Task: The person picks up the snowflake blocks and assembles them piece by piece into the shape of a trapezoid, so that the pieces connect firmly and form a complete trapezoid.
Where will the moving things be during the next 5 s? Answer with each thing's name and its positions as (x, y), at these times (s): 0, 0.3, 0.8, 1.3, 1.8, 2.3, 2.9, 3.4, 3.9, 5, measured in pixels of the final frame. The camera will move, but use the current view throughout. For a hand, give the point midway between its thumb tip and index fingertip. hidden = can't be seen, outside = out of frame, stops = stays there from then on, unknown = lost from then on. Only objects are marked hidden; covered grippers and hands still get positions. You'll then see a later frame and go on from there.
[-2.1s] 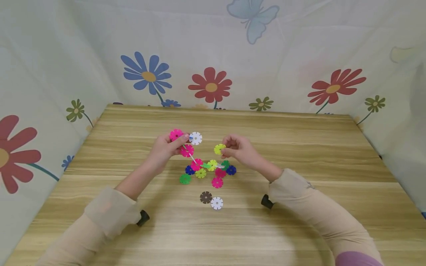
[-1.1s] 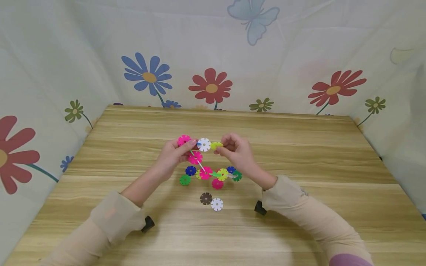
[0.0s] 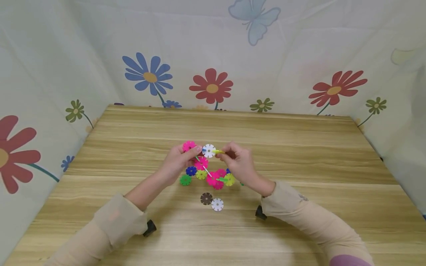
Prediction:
multicolored snowflake block assembly: (208, 173) (210, 176) (211, 173) (199, 154) (190, 149) (189, 151) (192, 155) (199, 164) (203, 169) (206, 171)
yellow snowflake block: (218, 152) (219, 154) (218, 152) (199, 133) (188, 128) (189, 129) (193, 133) (202, 142) (210, 149) (214, 155)
pink snowflake block: (221, 174) (221, 174) (221, 174) (221, 174) (220, 174) (222, 173) (224, 174) (228, 158) (224, 149) (227, 154)
blue snowflake block: (228, 171) (228, 171) (228, 171) (228, 171) hidden hidden (239, 180) stops
left hand: (200, 149) (201, 153) (205, 151) (188, 135) (177, 130) (177, 131) (181, 134) (190, 142) (197, 148) (202, 153)
right hand: (215, 153) (216, 155) (213, 152) (215, 151) (213, 170) (215, 173) (219, 173) (223, 157) (221, 147) (222, 151)

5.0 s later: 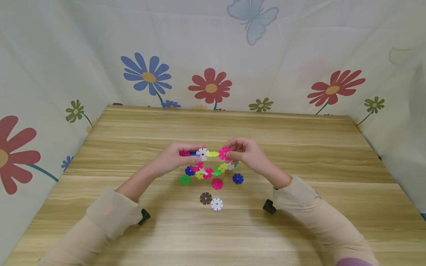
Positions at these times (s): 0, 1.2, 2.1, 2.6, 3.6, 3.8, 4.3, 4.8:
multicolored snowflake block assembly: (205, 171) (209, 174) (209, 176) (208, 173) (206, 179) (207, 180) (206, 184) (203, 183)
pink snowflake block: (225, 154) (224, 155) (224, 158) (225, 156) (222, 159) stops
right hand: (221, 151) (220, 154) (219, 156) (220, 153) (217, 156) stops

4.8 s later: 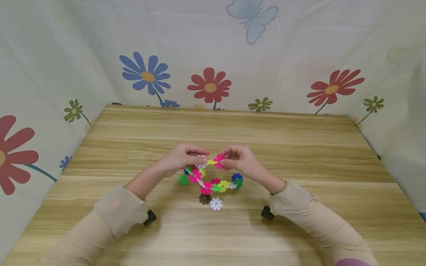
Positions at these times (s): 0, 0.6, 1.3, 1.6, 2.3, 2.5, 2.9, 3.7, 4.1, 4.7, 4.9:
multicolored snowflake block assembly: (202, 183) (192, 173) (187, 169) (189, 169) (192, 172) (193, 173) (195, 178) (197, 180) (197, 181) (197, 184) (196, 185)
yellow snowflake block: (211, 162) (196, 150) (189, 146) (191, 148) (195, 150) (196, 152) (200, 156) (202, 156) (203, 157) (204, 159) (203, 160)
pink snowflake block: (220, 161) (206, 148) (199, 143) (200, 145) (204, 148) (205, 149) (209, 154) (211, 155) (212, 156) (213, 158) (212, 160)
blue snowflake block: (237, 177) (237, 177) (237, 178) (238, 179) (237, 169) (233, 162) (226, 152) (224, 154) (222, 154) (222, 157) (221, 159)
left hand: (204, 156) (190, 146) (183, 142) (185, 143) (189, 146) (190, 147) (194, 152) (194, 153) (194, 154) (195, 156) (195, 158)
right hand: (215, 159) (223, 157) (229, 175) (232, 178) (234, 167) (230, 160) (223, 151) (220, 153) (219, 155) stops

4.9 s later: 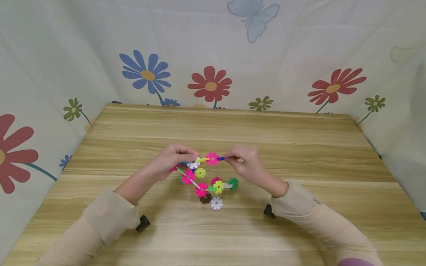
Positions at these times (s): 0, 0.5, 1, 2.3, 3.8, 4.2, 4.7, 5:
multicolored snowflake block assembly: (196, 185) (197, 184) (196, 181) (201, 194) (187, 169) (186, 169) (187, 171) (188, 173)
yellow snowflake block: (203, 160) (204, 158) (204, 160) (207, 175) (187, 148) (186, 148) (188, 150) (190, 153)
pink snowflake block: (212, 159) (213, 158) (212, 160) (216, 173) (195, 145) (194, 145) (195, 147) (198, 150)
blue snowflake block: (222, 158) (222, 157) (222, 161) (225, 171) (204, 140) (202, 141) (205, 143) (207, 147)
white snowflake block: (216, 203) (216, 203) (216, 203) (216, 203) (216, 203) (216, 204) (219, 203) (225, 196)
left hand: (195, 157) (194, 155) (195, 148) (206, 173) (186, 146) (185, 146) (188, 148) (190, 152)
right hand: (219, 157) (218, 158) (217, 162) (219, 173) (213, 196) (211, 204) (213, 203) (218, 195)

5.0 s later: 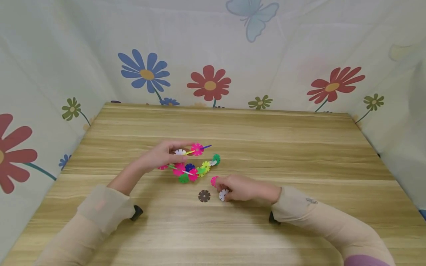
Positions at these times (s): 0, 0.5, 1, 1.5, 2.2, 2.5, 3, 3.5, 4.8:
multicolored snowflake block assembly: (188, 172) (193, 176) (198, 179) (199, 181) (201, 189) (201, 189) (202, 188) (203, 191) (180, 160)
yellow snowflake block: (190, 152) (194, 160) (199, 167) (201, 169) (202, 172) (202, 171) (203, 174) (200, 172) hidden
pink snowflake block: (197, 149) (203, 157) (209, 163) (210, 166) (211, 170) (211, 170) (211, 174) (211, 174) (187, 138)
blue snowflake block: (206, 146) (214, 156) (219, 162) (221, 165) (221, 170) (221, 169) (221, 174) (219, 172) (195, 137)
white snowflake block: (224, 195) (231, 172) (231, 159) (231, 163) (230, 168) (229, 168) (229, 173) (228, 171) (203, 136)
left hand: (190, 151) (194, 159) (199, 165) (202, 168) (202, 169) (202, 169) (202, 172) (210, 173) (187, 138)
right hand: (217, 194) (225, 171) (227, 158) (226, 162) (226, 166) (225, 166) (224, 170) (223, 168) (216, 172)

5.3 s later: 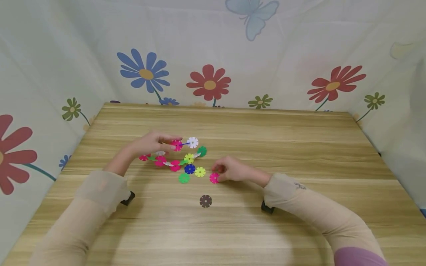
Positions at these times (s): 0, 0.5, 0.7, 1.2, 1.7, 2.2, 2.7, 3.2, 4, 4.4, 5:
multicolored snowflake block assembly: (174, 164) (180, 176) (182, 177) (183, 179) (184, 179) (186, 179) (187, 181) (187, 184) stops
pink snowflake block: (176, 145) (185, 156) (187, 158) (188, 160) (190, 160) (193, 160) (193, 160) (195, 162) (192, 159) stops
blue snowflake block: (185, 144) (194, 156) (195, 157) (197, 159) (199, 159) stops
white snowflake block: (192, 142) (201, 154) (202, 156) (205, 158) (207, 158) (209, 159) stops
pink snowflake block: (214, 178) (215, 178) (217, 179) (222, 181) (225, 170) (224, 159) (223, 158) (222, 159) stops
green snowflake block: (184, 178) (184, 190) (185, 192) stops
blue snowflake block: (190, 169) (193, 180) stops
yellow snowflake block: (200, 172) (205, 176) (206, 177) (209, 179) (209, 179) (209, 179) (209, 179) hidden hidden hidden hidden
left hand: (177, 143) (185, 154) (186, 156) (188, 158) (189, 158) (192, 158) (192, 157) (193, 158) (200, 160) stops
right hand: (211, 175) (210, 178) (211, 180) (217, 182) (221, 170) (221, 157) (219, 157) (217, 159) stops

